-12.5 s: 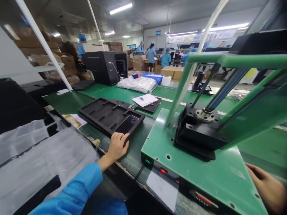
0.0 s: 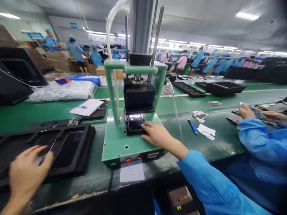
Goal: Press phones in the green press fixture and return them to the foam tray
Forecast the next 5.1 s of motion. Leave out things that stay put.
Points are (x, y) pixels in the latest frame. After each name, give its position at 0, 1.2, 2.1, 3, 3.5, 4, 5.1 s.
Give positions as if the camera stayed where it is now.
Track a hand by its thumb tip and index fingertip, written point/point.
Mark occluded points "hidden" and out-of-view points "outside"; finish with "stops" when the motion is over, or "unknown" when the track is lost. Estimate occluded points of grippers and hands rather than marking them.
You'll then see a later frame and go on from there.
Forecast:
left hand: (56, 148)/(54, 144) (100, 165)/(100, 167) (103, 164)/(103, 166) (127, 145)/(123, 154) stops

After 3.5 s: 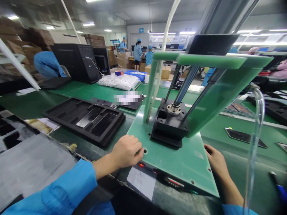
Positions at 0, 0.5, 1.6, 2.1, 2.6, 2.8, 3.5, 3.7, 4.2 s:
left hand: (143, 147)/(136, 153) (143, 147)/(136, 153) (144, 147)/(137, 153) (106, 125)/(103, 129) (104, 128)/(105, 124) (106, 127)/(106, 121) (106, 125)/(106, 122) (105, 125)/(106, 122) (105, 125)/(107, 125)

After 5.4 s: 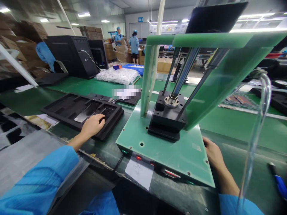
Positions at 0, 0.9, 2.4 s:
left hand: (104, 119)/(105, 117) (110, 119)/(110, 115) (157, 153)/(164, 137)

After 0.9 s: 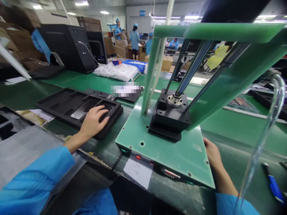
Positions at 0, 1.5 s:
left hand: (109, 117)/(109, 112) (158, 153)/(164, 137)

